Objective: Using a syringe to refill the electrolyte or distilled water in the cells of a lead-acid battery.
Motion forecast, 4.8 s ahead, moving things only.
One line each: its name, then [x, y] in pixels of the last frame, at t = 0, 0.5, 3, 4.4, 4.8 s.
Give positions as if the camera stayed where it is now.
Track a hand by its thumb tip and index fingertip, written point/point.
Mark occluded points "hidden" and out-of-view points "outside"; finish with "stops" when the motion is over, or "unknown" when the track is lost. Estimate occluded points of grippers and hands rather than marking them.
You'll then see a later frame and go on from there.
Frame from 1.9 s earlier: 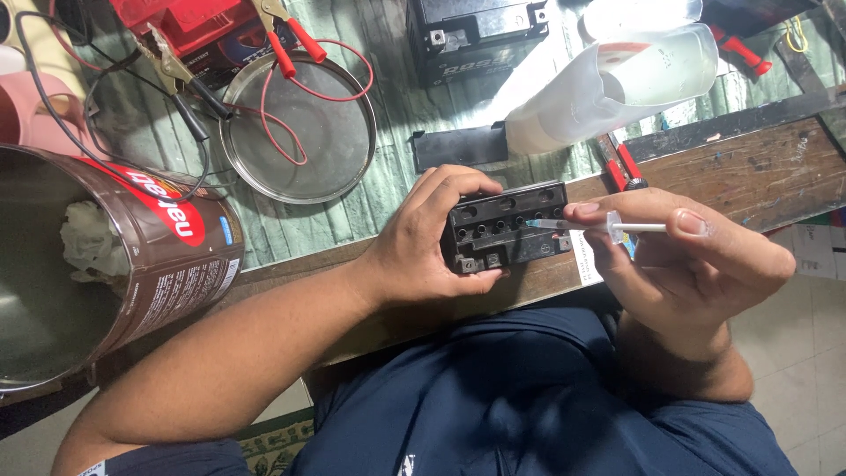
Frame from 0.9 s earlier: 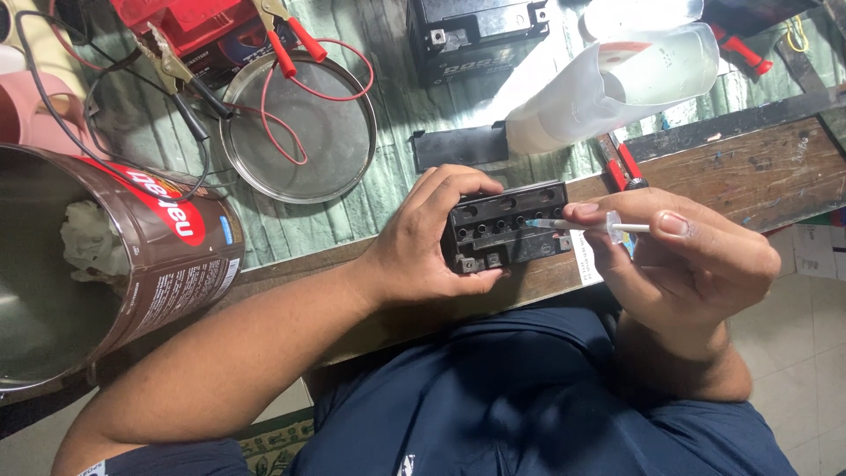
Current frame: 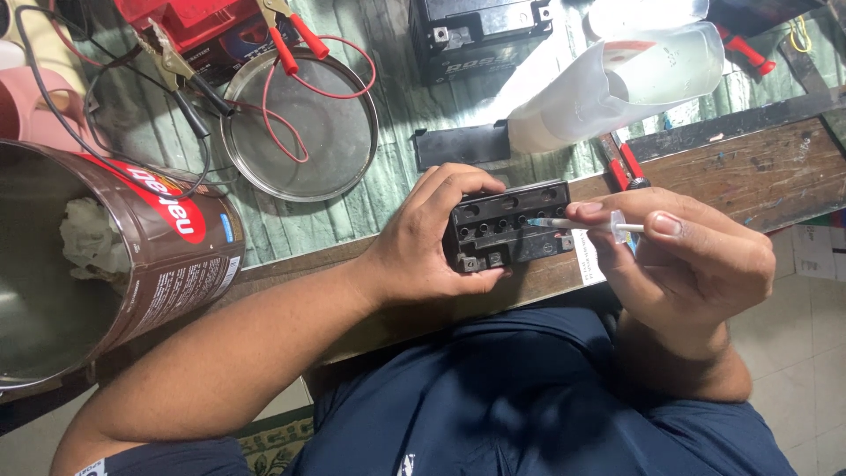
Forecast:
small clear syringe with white plunger and blue needle hub: [591, 225] [589, 224] hidden [726, 1] [711, 5]
left hand: [501, 271]/[498, 190] [499, 272]/[497, 189] outside/[809, 140] outside outside

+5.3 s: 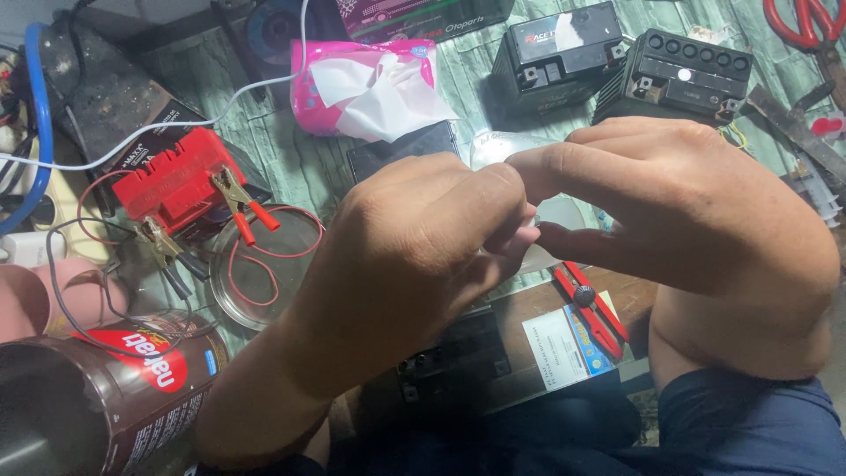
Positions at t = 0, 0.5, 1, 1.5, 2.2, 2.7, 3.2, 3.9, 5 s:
left hand: [525, 215]/[498, 226] [519, 199]/[476, 234] [517, 201]/[474, 235] [516, 200]/[478, 232] [501, 197]/[481, 231] [517, 196]/[483, 226] [524, 204]/[484, 227] [541, 210]/[489, 236] [548, 212]/[515, 218]
right hand: [534, 227]/[522, 183] [526, 222]/[513, 173] [526, 220]/[516, 181] [523, 222]/[521, 186] [526, 220]/[526, 190] [524, 216]/[527, 190] [521, 220]/[536, 193] [513, 230]/[555, 202] [517, 227]/[563, 206]

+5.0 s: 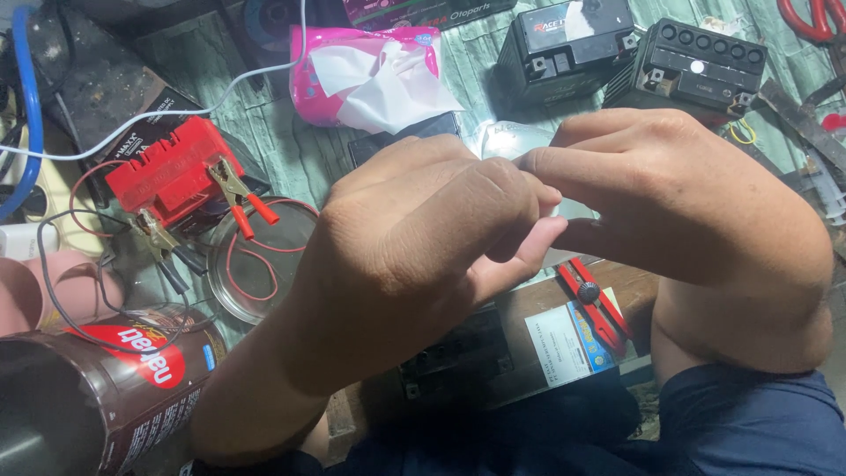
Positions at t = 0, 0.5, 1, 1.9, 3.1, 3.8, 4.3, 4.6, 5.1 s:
small clear syringe with white plunger and blue needle hub: [554, 210] [558, 208] [562, 207] [565, 207] [710, 277] [576, 407] [575, 372] [529, 428] [515, 438]
left hand: [561, 210]/[529, 217] [563, 205]/[517, 232] [567, 203]/[512, 238] [576, 214]/[486, 262] [512, 349]/[479, 341] [537, 475]/outside [540, 448]/[530, 451] outside/[524, 467] outside/[524, 474]
right hand: [524, 224]/[573, 203] [515, 221]/[566, 204] [515, 209]/[569, 210] [523, 209]/[576, 209] [708, 261]/[713, 244] [553, 389]/outside [542, 349]/[658, 401] [522, 364]/[611, 408] [513, 375]/[591, 440]

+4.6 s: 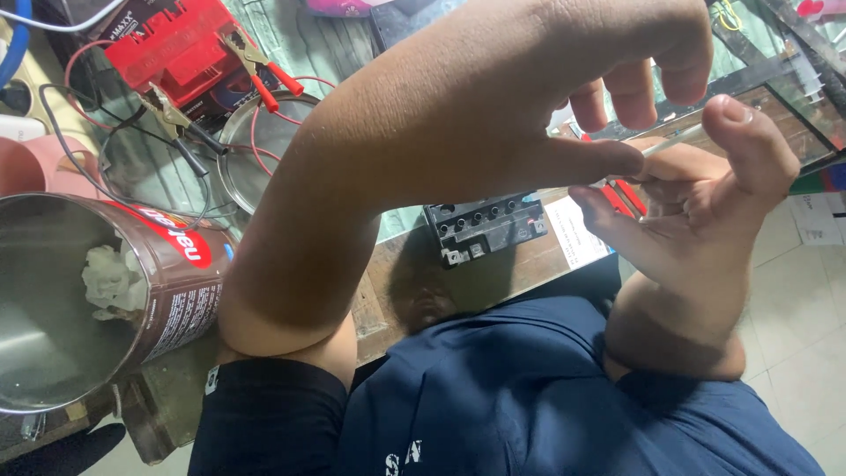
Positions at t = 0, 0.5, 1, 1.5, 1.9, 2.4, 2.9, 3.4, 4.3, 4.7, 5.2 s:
small clear syringe with white plunger and blue needle hub: [621, 173] [610, 181] [603, 186] hidden hidden hidden hidden hidden hidden hidden hidden
left hand: [681, 167]/[666, 113] [680, 185]/[668, 116] [677, 184]/[665, 125] [671, 192]/[664, 124] [654, 191]/[641, 117] [615, 170]/[633, 116] [631, 162]/[627, 119] [629, 174]/[620, 123] [635, 164]/[619, 124] [628, 167]/[617, 119] [597, 161]/[609, 122]
right hand: [573, 192]/[706, 125] [567, 200]/[698, 139] [555, 202]/[666, 148] [562, 198]/[670, 146] [558, 207]/[632, 139] [553, 201]/[608, 126] [555, 199]/[613, 129] [554, 198]/[612, 132] [552, 203]/[602, 144] [553, 203]/[598, 147] [555, 200]/[597, 150]

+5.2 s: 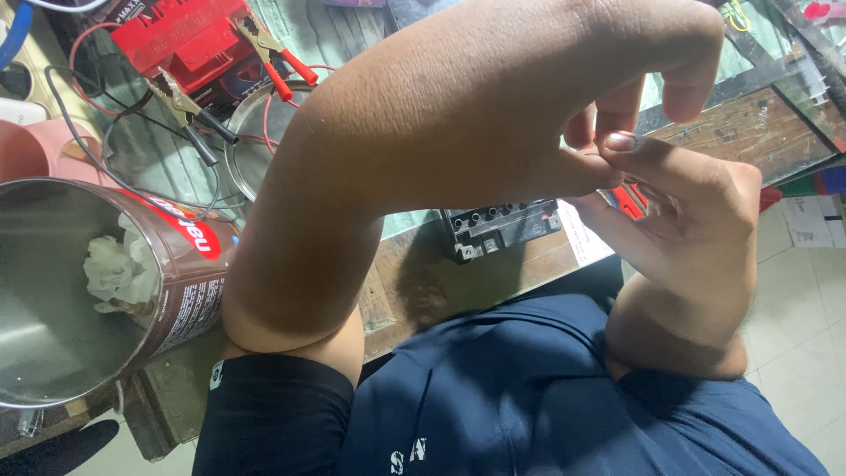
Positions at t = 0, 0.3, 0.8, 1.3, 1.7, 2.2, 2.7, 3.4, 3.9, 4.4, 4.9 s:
small clear syringe with white plunger and blue needle hub: hidden hidden hidden hidden hidden hidden hidden hidden hidden [763, 127] outside
left hand: [633, 155]/[656, 114] [645, 157]/[656, 115] [638, 164]/[650, 121] [638, 189]/[648, 126] [628, 194]/[646, 131] [632, 195]/[640, 137] [629, 185]/[642, 144] [633, 197]/[634, 156] [665, 171]/[673, 122] [687, 44]/[698, 54] outside
right hand: [572, 196]/[622, 146] [574, 198]/[625, 148] [577, 193]/[618, 153] [576, 194]/[611, 160] [579, 193]/[612, 167] [579, 192]/[606, 176] [575, 196]/[600, 177] [579, 197]/[595, 189] [603, 193]/[632, 168] [785, 115]/[836, 95] outside

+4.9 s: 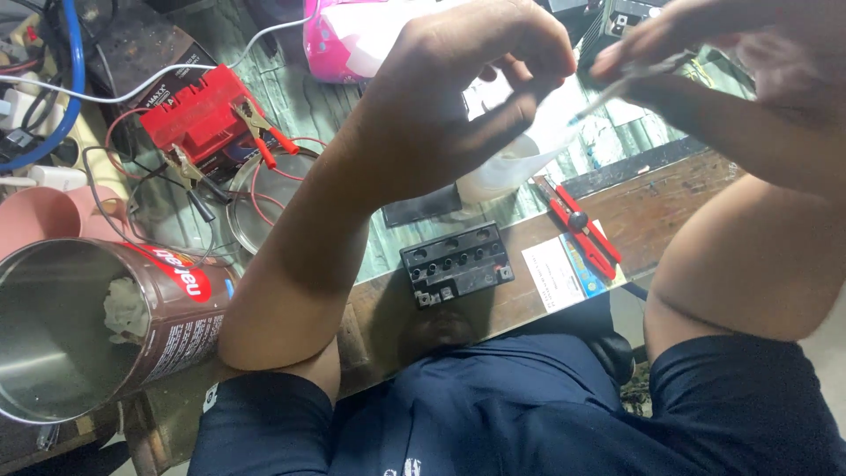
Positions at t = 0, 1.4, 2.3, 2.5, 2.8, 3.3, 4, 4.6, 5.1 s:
small clear syringe with white plunger and blue needle hub: [621, 87] [531, 85] [533, 91] [532, 91] [531, 93] [537, 89] [540, 87] stops
left hand: [536, 85]/[558, 78] [550, 89]/[563, 28] [526, 103]/[559, 42] [526, 100]/[556, 45] [532, 104]/[551, 51] [534, 105]/[551, 56] [544, 109]/[550, 62] stops
right hand: [635, 77]/[628, 63] [561, 72]/[538, 86] [561, 90]/[560, 90] [558, 90]/[557, 90] [558, 93]/[549, 85] [557, 87]/[549, 79] [559, 83]/[559, 75] [570, 84]/[562, 72] [572, 83]/[563, 70]

